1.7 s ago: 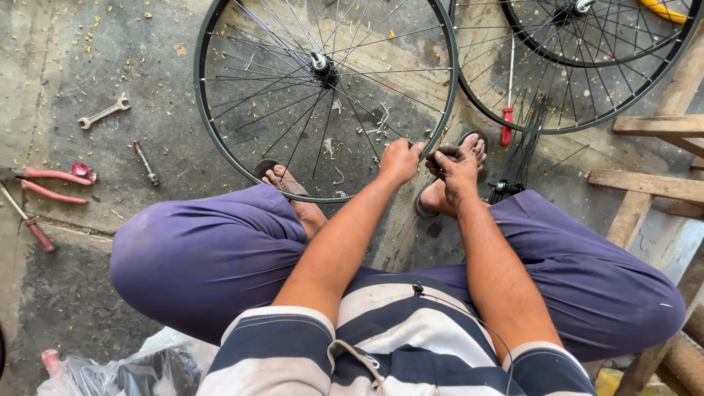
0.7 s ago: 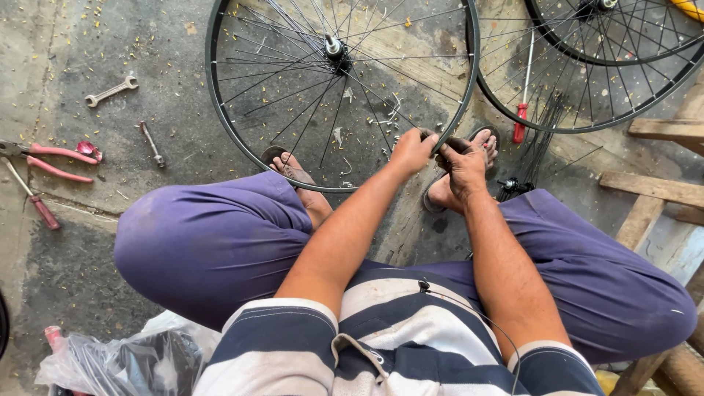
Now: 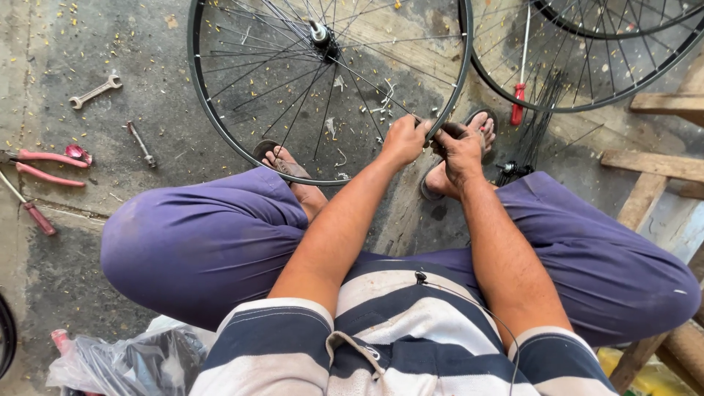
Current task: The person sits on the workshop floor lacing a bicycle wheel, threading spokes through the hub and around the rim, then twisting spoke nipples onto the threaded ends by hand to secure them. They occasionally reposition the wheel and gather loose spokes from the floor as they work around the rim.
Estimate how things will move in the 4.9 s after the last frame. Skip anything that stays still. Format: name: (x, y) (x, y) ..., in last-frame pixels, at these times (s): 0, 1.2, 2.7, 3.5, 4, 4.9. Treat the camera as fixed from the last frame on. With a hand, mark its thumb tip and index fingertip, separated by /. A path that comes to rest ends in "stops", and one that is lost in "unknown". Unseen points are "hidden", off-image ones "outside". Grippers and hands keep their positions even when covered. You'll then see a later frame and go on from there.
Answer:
left hand: (432, 119)/(423, 127) (434, 125)/(427, 121) (436, 138)/(451, 99) (431, 129)/(439, 117) (436, 136)/(440, 117) (435, 136)/(439, 116)
right hand: (435, 126)/(434, 123) (447, 147)/(448, 138) (439, 136)/(440, 131) (431, 140)/(436, 133) stops

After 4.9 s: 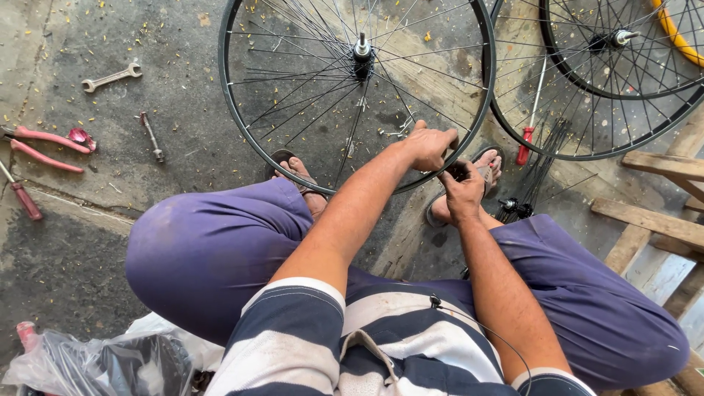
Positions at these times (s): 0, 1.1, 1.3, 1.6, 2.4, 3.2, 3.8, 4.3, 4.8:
left hand: (445, 165)/(450, 147) (441, 161)/(452, 150) (436, 159)/(453, 148) (441, 105)/(443, 98) (328, 43)/(334, 38) (322, 57)/(322, 59) (375, 145)/(364, 137) (419, 127)/(419, 121) (395, 154)/(380, 149)
right hand: (439, 170)/(445, 163) (445, 175)/(447, 168) (441, 176)/(443, 173) (444, 164)/(449, 166) (435, 166)/(445, 168) (437, 160)/(447, 162) (430, 147)/(440, 149) (423, 149)/(434, 151) (425, 150)/(436, 153)

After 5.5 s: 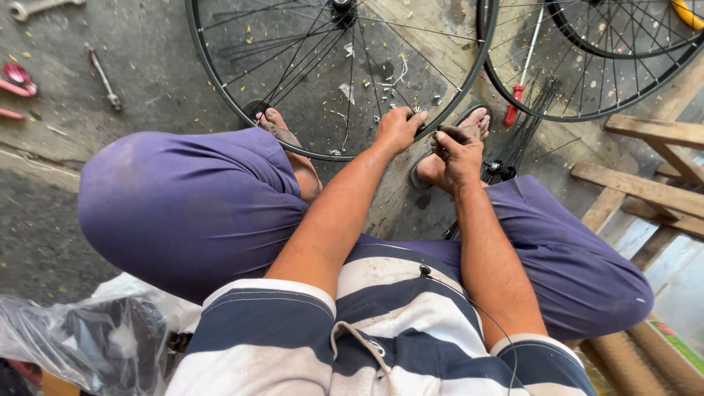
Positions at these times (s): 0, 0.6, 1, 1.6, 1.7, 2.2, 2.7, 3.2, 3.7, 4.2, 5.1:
black spoked bicycle wheel: (342, 18) (348, 38) (346, 31) (344, 13) (344, 11) (343, 11) (343, 13) (345, 12) (344, 11) (343, 11) (347, 5)
left hand: (427, 112)/(417, 122) (433, 118)/(424, 127) (432, 116)/(424, 125) (428, 118)/(413, 123) (428, 119)/(416, 124) (427, 116)/(413, 120) (427, 119)/(416, 123) (429, 122)/(420, 126) (428, 121)/(419, 121) (426, 119)/(414, 124) (396, 111)/(394, 108)
right hand: (440, 133)/(441, 127) (436, 139)/(438, 134) (434, 134)/(439, 128) (423, 132)/(426, 125) (423, 131)/(427, 125) (420, 133)/(427, 128) (437, 135)/(434, 127) (438, 126)/(435, 120) (432, 126)/(430, 118) (427, 126)/(425, 122) (440, 109)/(440, 102)

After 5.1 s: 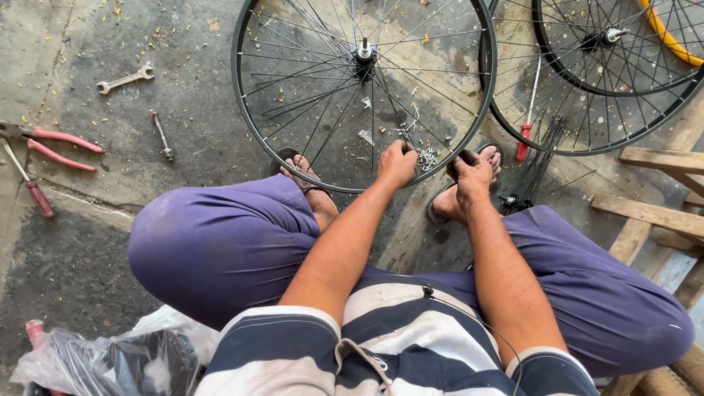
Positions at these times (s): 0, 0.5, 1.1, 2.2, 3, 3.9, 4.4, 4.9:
black spoked bicycle wheel: (364, 66) (362, 69) (361, 77) (361, 83) (359, 76) (358, 69) stops
left hand: (411, 152)/(409, 149) (430, 164)/(424, 157) (437, 157)/(431, 152) (439, 157)/(432, 155) (450, 148)/(450, 134) (441, 160)/(450, 146) stops
right hand: (452, 149)/(452, 142) (454, 165)/(455, 160) (436, 176)/(439, 170) (444, 175)/(445, 170) (446, 165)/(448, 162) (439, 169)/(444, 164) stops

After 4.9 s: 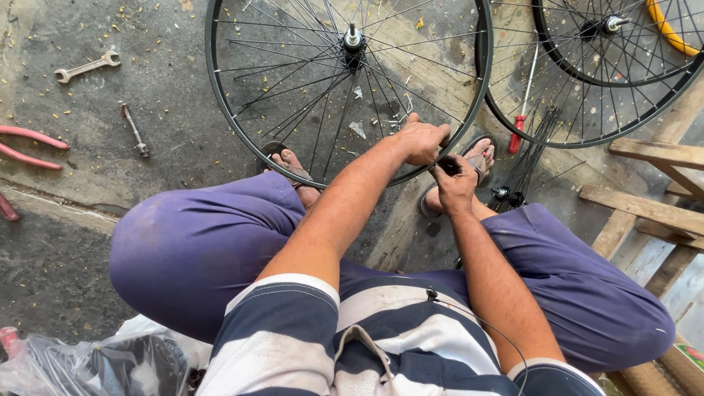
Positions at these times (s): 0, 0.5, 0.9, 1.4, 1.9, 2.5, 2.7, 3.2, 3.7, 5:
left hand: (433, 154)/(441, 140) (432, 154)/(442, 141) (432, 154)/(443, 139) (433, 152)/(442, 141) (349, 83)/(346, 66) (369, 102)/(376, 82) (358, 107)/(345, 79) (392, 76)/(388, 75) (422, 73)/(399, 50) (354, 60)/(356, 62)
right hand: (432, 164)/(438, 158) (432, 164)/(438, 159) (434, 165)/(438, 158) (439, 161)/(441, 156) (423, 146)/(426, 159) (421, 147)/(423, 161) (421, 149)/(421, 161) (417, 162)/(422, 178) (419, 166)/(423, 181) (422, 149)/(422, 161)

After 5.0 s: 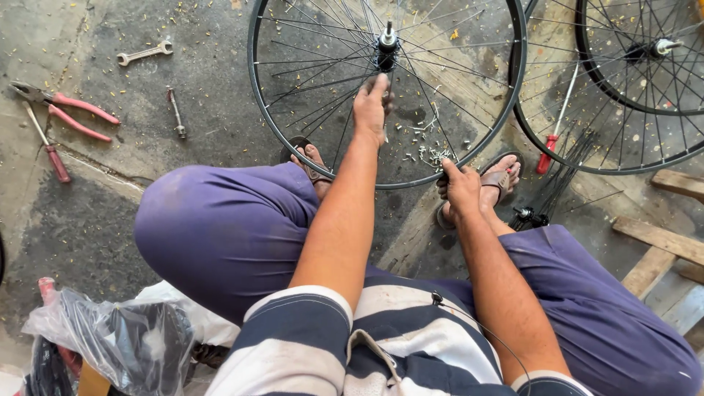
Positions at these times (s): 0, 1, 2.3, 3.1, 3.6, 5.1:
black spoked bicycle wheel: (386, 59) (382, 56) (367, 58) (368, 52) (368, 53) (369, 64)
left hand: (385, 66)/(388, 68) (378, 51)/(356, 35) (368, 49)/(347, 40) (374, 80)/(362, 73) (359, 131)/(353, 132) (438, 141)/(431, 136)
right hand: (446, 160)/(445, 172) (434, 173)/(433, 185) (436, 169)/(435, 179) (438, 148)/(436, 158) (441, 142)/(440, 149) (447, 151)/(445, 154)

